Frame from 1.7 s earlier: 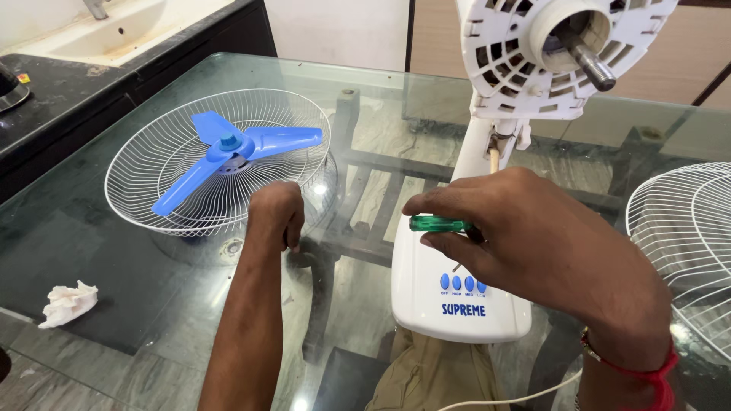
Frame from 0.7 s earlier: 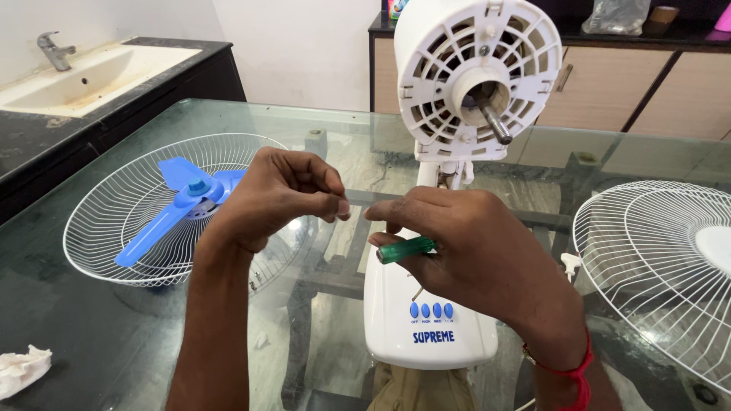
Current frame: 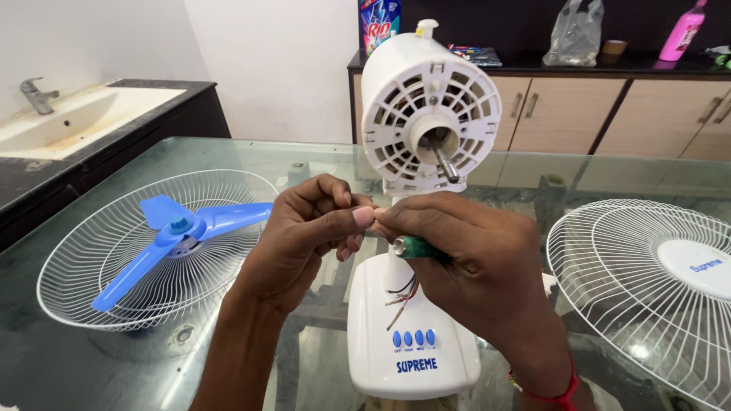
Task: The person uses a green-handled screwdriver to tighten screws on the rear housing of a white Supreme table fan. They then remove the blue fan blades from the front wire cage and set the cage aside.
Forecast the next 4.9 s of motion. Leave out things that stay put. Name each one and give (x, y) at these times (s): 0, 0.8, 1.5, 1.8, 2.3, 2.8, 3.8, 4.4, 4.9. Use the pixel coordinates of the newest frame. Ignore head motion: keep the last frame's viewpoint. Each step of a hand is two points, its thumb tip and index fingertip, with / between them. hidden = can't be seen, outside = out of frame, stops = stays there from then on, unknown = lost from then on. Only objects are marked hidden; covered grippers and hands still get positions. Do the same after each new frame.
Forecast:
green-handled screwdriver: (416, 248) (570, 168) (531, 169) (531, 167) (533, 168) (535, 169) (538, 162) (576, 152) (551, 112)
small metal screw: (388, 202) (492, 132) (464, 133) (465, 131) hidden hidden hidden (467, 133) (467, 133)
left hand: (361, 213)/(347, 207) (383, 164)/(365, 140) (379, 164)/(367, 152) (378, 164)/(366, 151) (382, 168)/(356, 110) stops
right hand: (395, 240)/(384, 213) (497, 146)/(507, 127) (465, 146)/(474, 132) (467, 145)/(474, 133) (464, 140)/(476, 132) (467, 143)/(476, 133) (470, 138)/(485, 123) (505, 144)/(544, 106) (518, 124)/(534, 85)

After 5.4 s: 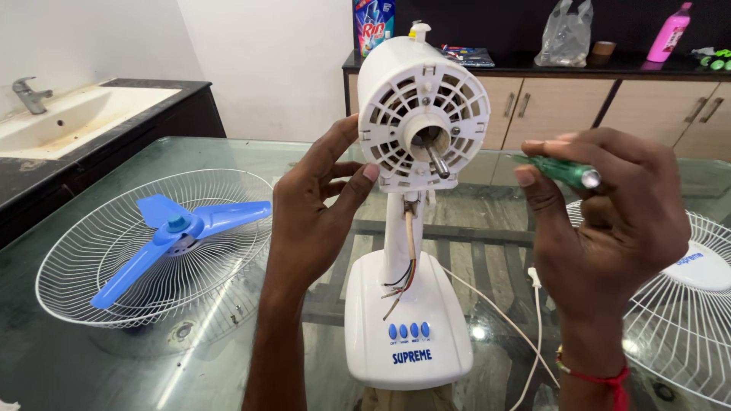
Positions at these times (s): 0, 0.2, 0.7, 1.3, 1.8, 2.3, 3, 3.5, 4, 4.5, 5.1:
green-handled screwdriver: (557, 170) (551, 192) (516, 190) (511, 192) (511, 188) (517, 187) (521, 173) (508, 183) (512, 186) (514, 179) (514, 179)
left hand: (377, 173)/(358, 118) (381, 179)/(358, 119) (387, 182)/(351, 99) (400, 191)/(354, 99) (397, 191)/(354, 97) (398, 191)/(355, 97) (396, 189)/(352, 99) (396, 186)/(355, 102) (388, 173)/(353, 101) stops
right hand: (526, 166)/(559, 155) (516, 181)/(558, 168) (485, 185)/(540, 184) (480, 187)/(541, 187) (481, 184)/(539, 186) (485, 180)/(551, 182) (508, 181)/(592, 174) (493, 197)/(555, 212) (495, 204)/(543, 205) (502, 204)/(550, 207) (503, 205)/(559, 209)

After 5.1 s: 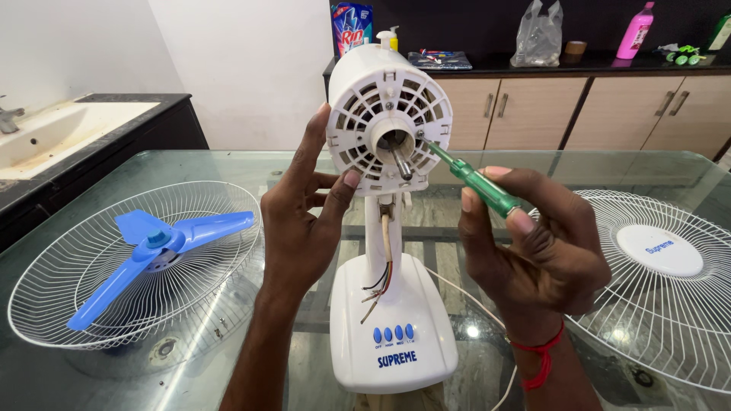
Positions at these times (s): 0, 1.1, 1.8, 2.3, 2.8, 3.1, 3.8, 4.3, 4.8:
right hand: (466, 205)/(511, 206) (449, 208)/(491, 204) (451, 202)/(499, 211) (464, 198)/(503, 206) (454, 203)/(504, 214) (463, 195)/(507, 206) (456, 201)/(497, 209) (455, 193)/(497, 210) (470, 188)/(520, 198)

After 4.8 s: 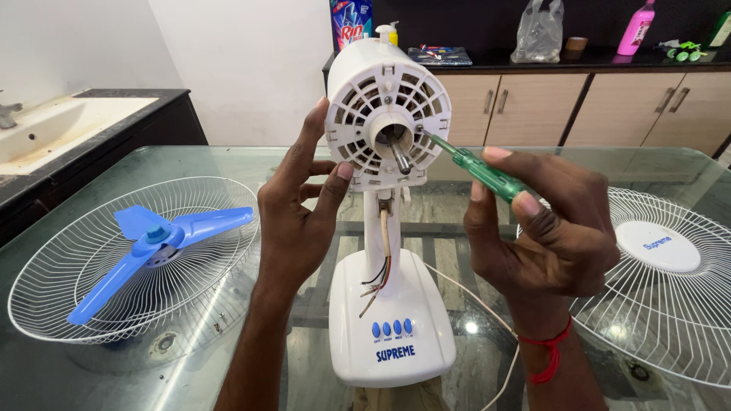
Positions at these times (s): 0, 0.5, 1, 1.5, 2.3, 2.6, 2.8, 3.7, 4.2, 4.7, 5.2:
green-handled screwdriver: (476, 168) (470, 174) (473, 170) (467, 176) (470, 167) (466, 173) (470, 171) (472, 166) (461, 174) (460, 174) (467, 171)
right hand: (471, 182)/(523, 192) (463, 182)/(513, 203) (466, 181)/(518, 198) (459, 191)/(511, 212) (460, 182)/(515, 191) (460, 180)/(514, 199) (464, 176)/(521, 203) (470, 180)/(525, 198) (455, 189)/(508, 210) (457, 190)/(503, 211) (469, 187)/(518, 207)

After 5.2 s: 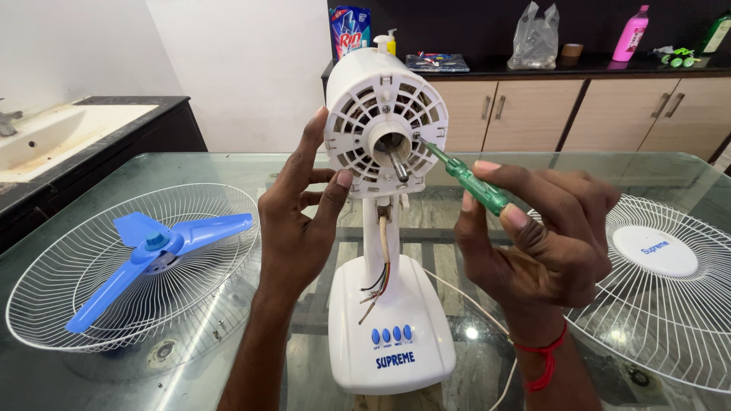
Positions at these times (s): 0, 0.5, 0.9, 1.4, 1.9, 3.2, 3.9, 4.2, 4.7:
green-handled screwdriver: (467, 178) (466, 180) (464, 181) (464, 179) (469, 182) (467, 181) (485, 208) (426, 231) (354, 259)
left hand: (348, 176)/(318, 115) (350, 177)/(320, 116) (349, 179)/(319, 117) (350, 179)/(319, 118) (353, 181)/(322, 118) (350, 175)/(329, 119) (348, 174)/(326, 123) (309, 171)/(302, 150) (250, 220)/(242, 211)
right hand: (470, 193)/(517, 213) (468, 195)/(516, 216) (472, 198)/(513, 216) (463, 199)/(512, 217) (466, 199)/(520, 220) (460, 193)/(512, 224) (480, 210)/(505, 206) (415, 244)/(393, 223) (369, 280)/(343, 253)

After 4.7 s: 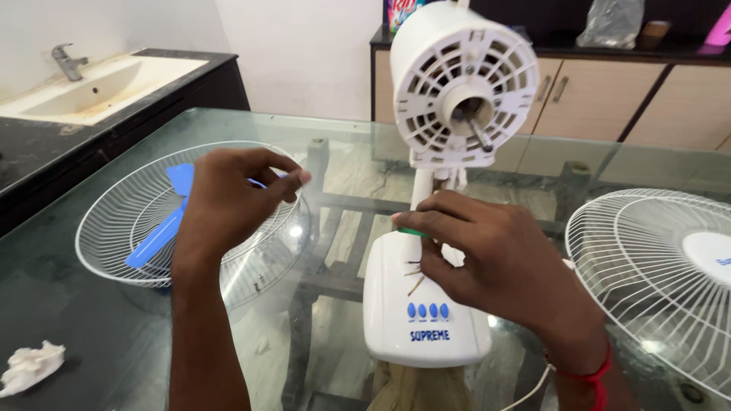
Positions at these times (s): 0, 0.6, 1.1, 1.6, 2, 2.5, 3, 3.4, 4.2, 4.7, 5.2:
green-handled screwdriver: (409, 231) (413, 253) (414, 255) (416, 255) (425, 251) (433, 241) (483, 275) (471, 263) (498, 225) (521, 220) (508, 227)
small metal screw: hidden hidden hidden hidden hidden hidden (420, 204) (434, 202) (469, 165) (462, 160) (436, 134)
left hand: (303, 179)/(294, 170) (269, 262)/(260, 258) (265, 267)/(264, 259) (277, 246)/(279, 243) (285, 240)/(286, 238) (339, 206)/(340, 188) (411, 203)/(413, 171) (425, 203)/(420, 164) (425, 138)/(392, 99) (456, 175)/(459, 144) (429, 146)/(429, 124)
right hand: (422, 254)/(399, 222) (408, 274)/(395, 243) (409, 274)/(400, 245) (410, 274)/(397, 242) (419, 268)/(415, 244) (422, 261)/(420, 233) (432, 242)/(437, 199) (451, 247)/(439, 197) (489, 207)/(476, 165) (468, 189)/(478, 158) (476, 189)/(467, 156)

